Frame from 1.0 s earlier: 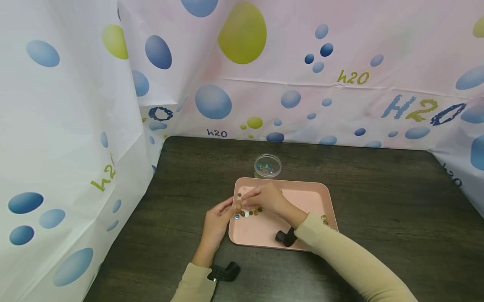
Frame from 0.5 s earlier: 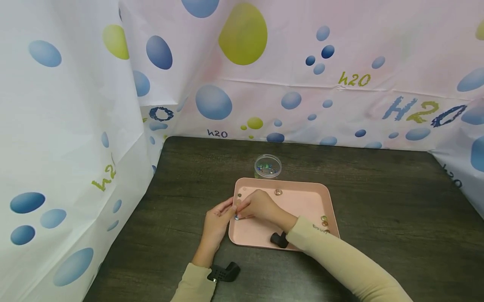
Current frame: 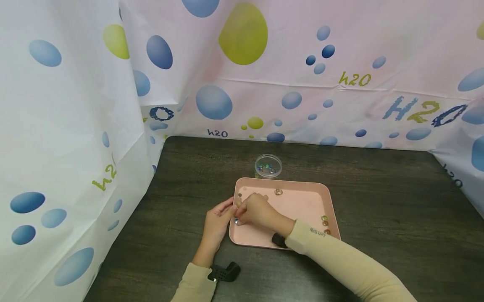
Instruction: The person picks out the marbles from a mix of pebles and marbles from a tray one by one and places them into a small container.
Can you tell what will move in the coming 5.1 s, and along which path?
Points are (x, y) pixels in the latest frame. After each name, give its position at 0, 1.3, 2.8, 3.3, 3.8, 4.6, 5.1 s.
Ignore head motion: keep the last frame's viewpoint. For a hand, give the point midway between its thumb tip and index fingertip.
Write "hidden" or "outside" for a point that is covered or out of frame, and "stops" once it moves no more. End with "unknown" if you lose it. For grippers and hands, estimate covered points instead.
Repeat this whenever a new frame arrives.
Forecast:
blue glass marble: (237, 221) (257, 181) (274, 163) hidden hidden hidden hidden
right hand: (235, 221) (260, 180) (273, 160) (304, 160) (344, 176) (335, 204) (332, 206)

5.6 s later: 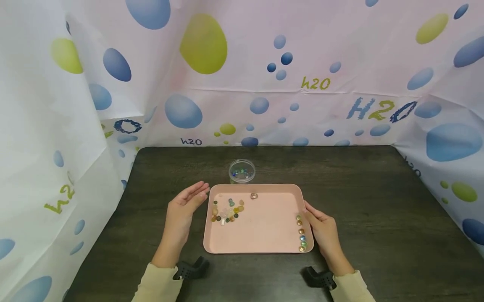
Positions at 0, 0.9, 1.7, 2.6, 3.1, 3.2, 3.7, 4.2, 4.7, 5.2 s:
yellowish glass marble: (298, 217) (298, 217) (299, 218) (292, 204) (263, 172) (256, 167) (243, 169) hidden hidden hidden
left hand: (204, 189) (292, 208) (299, 216) (292, 202) (262, 169) (256, 166) (244, 169) (244, 171) (273, 191) (298, 227)

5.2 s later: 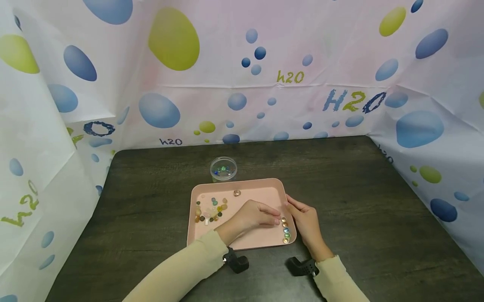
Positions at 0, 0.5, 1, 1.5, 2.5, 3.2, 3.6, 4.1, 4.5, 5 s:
amber glass marble: (284, 221) (284, 220) (285, 223) (287, 224) (241, 162) (224, 163) hidden hidden hidden hidden
left hand: (280, 219) (282, 221) (286, 222) (288, 223) (238, 162) (223, 163) (224, 164) (251, 179) (278, 212) (285, 226)

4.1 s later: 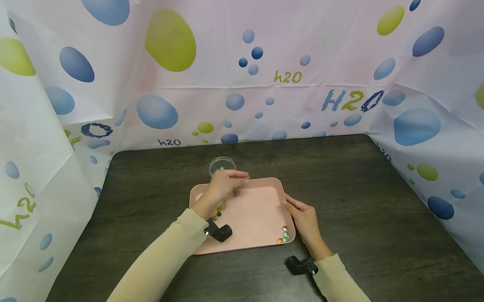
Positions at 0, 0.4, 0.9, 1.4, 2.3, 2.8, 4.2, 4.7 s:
copper-tinted glass marble: (285, 228) (285, 228) (285, 228) (285, 230) (277, 203) (239, 167) hidden hidden
left hand: (249, 179) (277, 211) (283, 225) (287, 229) (276, 201) (236, 166) (232, 170) (256, 191)

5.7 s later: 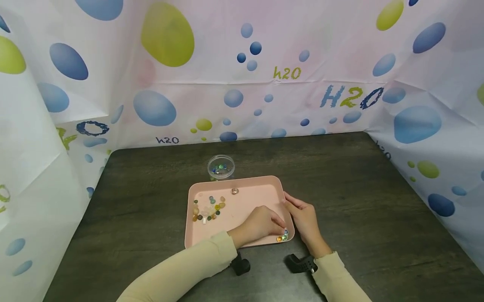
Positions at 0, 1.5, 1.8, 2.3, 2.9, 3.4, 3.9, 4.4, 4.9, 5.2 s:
light blue glass marble: (285, 232) (266, 188) (246, 173) (222, 161) (222, 165) hidden hidden hidden hidden hidden
orange glass marble: (279, 239) (279, 239) (279, 239) (279, 239) (279, 239) (279, 239) (279, 239) (279, 239) (278, 234) (272, 211)
left hand: (287, 232) (262, 186) (242, 171) (222, 160) (222, 162) (233, 171) (272, 224) (276, 236) (280, 235) (271, 211)

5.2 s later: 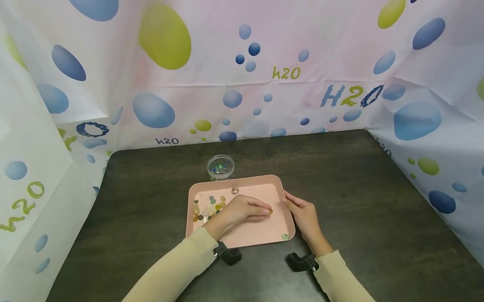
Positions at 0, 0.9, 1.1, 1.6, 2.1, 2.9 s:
orange glass marble: (270, 211) (249, 185) (239, 177) (220, 162) (221, 165) hidden
left hand: (270, 211) (246, 185) (236, 177) (219, 159) (222, 163) (250, 185)

